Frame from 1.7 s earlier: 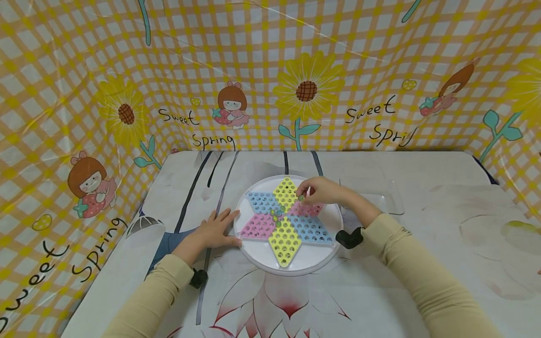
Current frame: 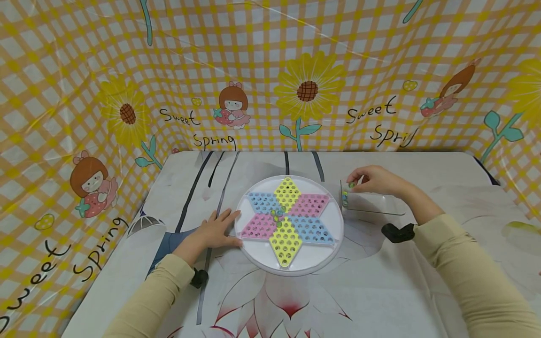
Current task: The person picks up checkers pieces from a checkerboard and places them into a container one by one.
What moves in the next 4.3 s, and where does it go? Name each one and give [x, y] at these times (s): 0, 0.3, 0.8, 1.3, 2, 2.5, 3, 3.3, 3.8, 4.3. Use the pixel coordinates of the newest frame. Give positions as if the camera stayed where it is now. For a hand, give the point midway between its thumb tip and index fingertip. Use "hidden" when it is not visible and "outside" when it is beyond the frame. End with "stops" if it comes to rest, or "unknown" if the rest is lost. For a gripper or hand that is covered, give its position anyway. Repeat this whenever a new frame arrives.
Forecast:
green glass marble: [351, 185] [358, 186] [367, 192] [371, 195] [371, 199] hidden hidden hidden hidden hidden
right hand: [362, 187] [370, 188] [377, 192] [381, 197] [382, 201] [380, 199] [367, 195] [353, 194] [328, 195] [311, 198]

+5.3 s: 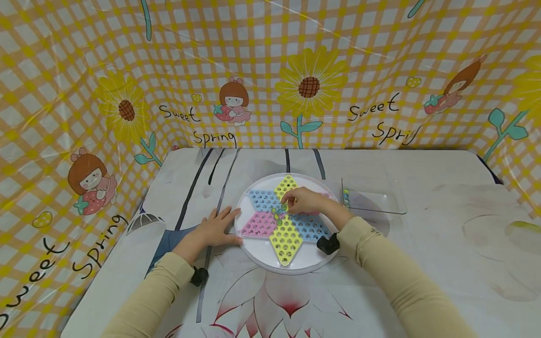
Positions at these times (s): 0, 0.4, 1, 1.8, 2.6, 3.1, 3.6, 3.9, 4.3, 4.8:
yellow-green glass marble: [285, 208] [285, 209] [287, 208] [296, 200] [316, 191] [327, 187] [343, 185] [353, 185] [364, 187] [373, 193]
right hand: [300, 208] [299, 211] [301, 210] [310, 202] [328, 193] [340, 189] [354, 186] [364, 186] [372, 189] [383, 194]

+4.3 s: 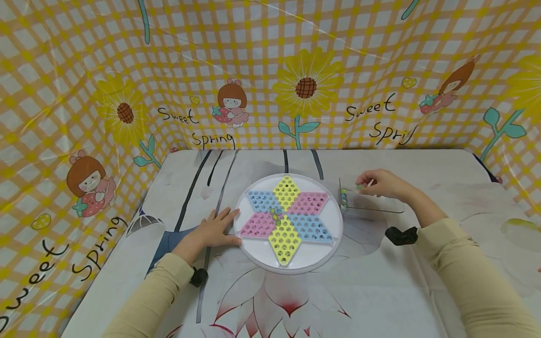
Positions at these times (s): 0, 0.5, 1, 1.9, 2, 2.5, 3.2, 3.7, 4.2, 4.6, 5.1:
yellow-green glass marble: [361, 187] [370, 192] [372, 194] [350, 206] [350, 206] [350, 206] hidden hidden hidden hidden hidden
right hand: [369, 188] [380, 193] [382, 195] [377, 187] [374, 187] [351, 186] [321, 191] [307, 198] [298, 204] [296, 207] [294, 213]

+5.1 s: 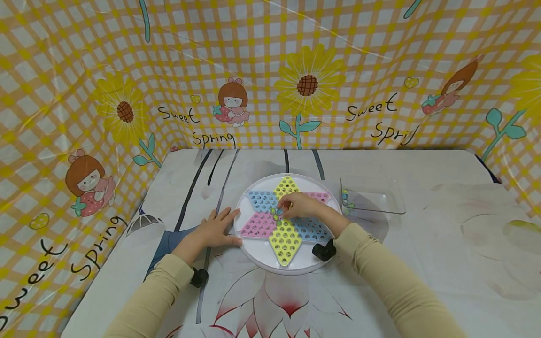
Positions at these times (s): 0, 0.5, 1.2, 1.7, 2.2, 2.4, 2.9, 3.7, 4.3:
blue glass marble: [280, 212] [279, 212] [279, 211] [280, 210] [287, 205] [290, 202] [299, 197] [317, 190] [333, 186]
right hand: [295, 213] [293, 214] [294, 214] [295, 213] [301, 207] [305, 204] [313, 199] [331, 192] [345, 188]

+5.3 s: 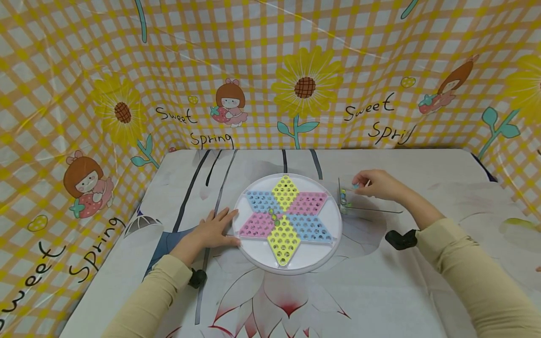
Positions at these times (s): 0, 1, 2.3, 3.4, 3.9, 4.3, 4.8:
blue glass marble: [355, 187] [369, 193] hidden hidden hidden hidden hidden
right hand: [366, 188] [380, 193] [362, 188] [308, 203] [298, 212] [294, 218] [291, 223]

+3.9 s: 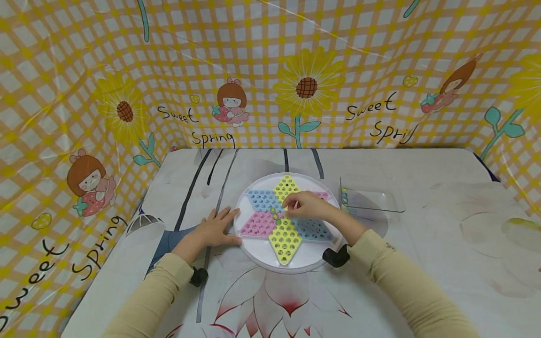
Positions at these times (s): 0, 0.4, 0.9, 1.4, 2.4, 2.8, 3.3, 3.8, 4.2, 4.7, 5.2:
green glass marble: [278, 222] [278, 222] [278, 222] [278, 222] [284, 217] [293, 208] [307, 200] [323, 190] [335, 187] [350, 186] [363, 188]
right hand: [299, 211] [295, 217] [292, 222] [292, 223] [297, 220] [306, 210] [319, 201] [335, 194] [348, 189] [361, 187] [373, 189]

